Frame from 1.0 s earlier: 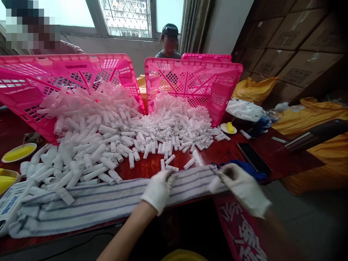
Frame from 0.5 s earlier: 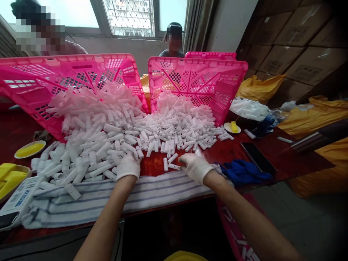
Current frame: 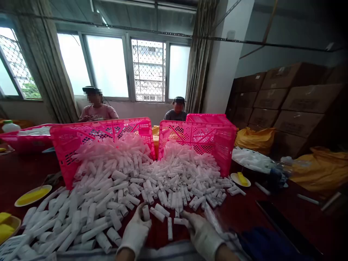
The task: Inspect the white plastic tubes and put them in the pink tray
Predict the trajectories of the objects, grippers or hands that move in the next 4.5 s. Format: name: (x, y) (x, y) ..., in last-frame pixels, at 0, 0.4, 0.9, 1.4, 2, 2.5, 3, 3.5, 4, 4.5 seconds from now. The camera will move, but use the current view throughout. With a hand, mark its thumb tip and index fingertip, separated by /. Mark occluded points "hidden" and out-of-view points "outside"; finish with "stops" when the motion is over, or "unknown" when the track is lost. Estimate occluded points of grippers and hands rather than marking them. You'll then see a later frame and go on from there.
white plastic tube: (146, 212) (151, 212) (171, 220) (179, 225) (181, 228) (184, 231) (183, 235) (174, 230) (182, 232) (185, 238)
white plastic tube: (180, 221) (181, 220) (183, 214) (187, 214) (190, 216) (192, 219) (192, 223) (205, 213) (195, 220) (193, 226)
left hand: (151, 217)/(148, 205) (160, 214)/(153, 207) (178, 220)/(172, 213) (179, 226)/(182, 230) (181, 232)/(181, 234) (185, 236)/(186, 244) (186, 241)/(181, 228) (175, 238)/(174, 234) (177, 233)/(183, 242) (185, 241)/(188, 252)
right hand: (190, 228)/(181, 217) (189, 223)/(187, 219) (188, 203)/(193, 205) (190, 207)/(191, 209) (194, 214)/(193, 211) (193, 208)/(195, 214) (194, 206)/(199, 216) (210, 202)/(212, 207) (201, 207)/(201, 210) (195, 214)/(198, 216)

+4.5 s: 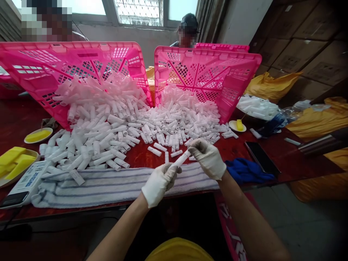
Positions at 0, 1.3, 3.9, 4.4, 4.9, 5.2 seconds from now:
white plastic tube: hidden hidden hidden hidden (161, 159) (176, 162)
left hand: (177, 165)/(179, 171) (180, 164)/(178, 155) unknown

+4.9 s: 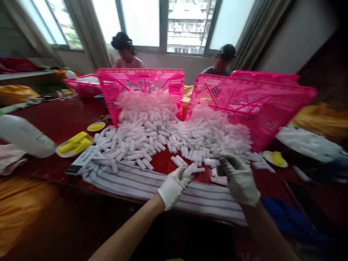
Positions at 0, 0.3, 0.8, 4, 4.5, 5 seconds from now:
white plastic tube: (190, 170) (206, 177) (202, 181) (201, 180) (205, 171) (208, 170)
left hand: (197, 174)/(195, 169) (206, 180)/(205, 189) (205, 181)/(202, 191) (206, 188)/(205, 185) (204, 180)/(199, 172) (206, 177)/(204, 179)
right hand: (221, 160)/(218, 158) (216, 165)/(215, 168) (208, 166)/(202, 173) unknown

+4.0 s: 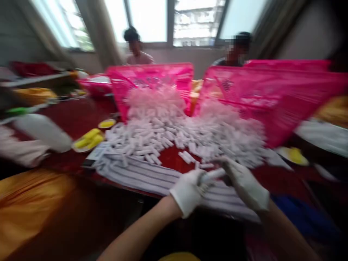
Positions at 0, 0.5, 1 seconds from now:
white plastic tube: (213, 175) (218, 167) (221, 166)
left hand: (219, 183)/(218, 181) (217, 177)/(211, 168) (219, 173)/(216, 175)

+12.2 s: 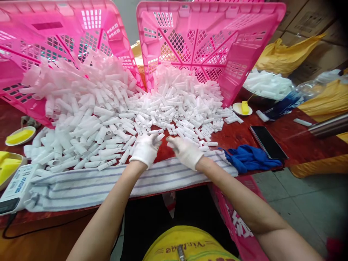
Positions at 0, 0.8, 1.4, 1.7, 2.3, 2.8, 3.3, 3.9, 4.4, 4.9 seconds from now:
white plastic tube: (159, 138) (180, 152) (170, 149) (178, 153) hidden hidden hidden hidden hidden hidden
white plastic tube: hidden (142, 151) (142, 151) (142, 151) (153, 147) (162, 144) (164, 153) (172, 151) (178, 159) (247, 191)
white plastic tube: hidden hidden hidden hidden hidden (204, 141) (177, 150) (181, 144) hidden hidden
left hand: (162, 139)/(162, 135) (182, 156)/(181, 159) (173, 154)/(171, 150) (185, 155)/(185, 159) (155, 145)/(152, 144) (165, 147)/(159, 141) (171, 150)/(166, 146) unknown

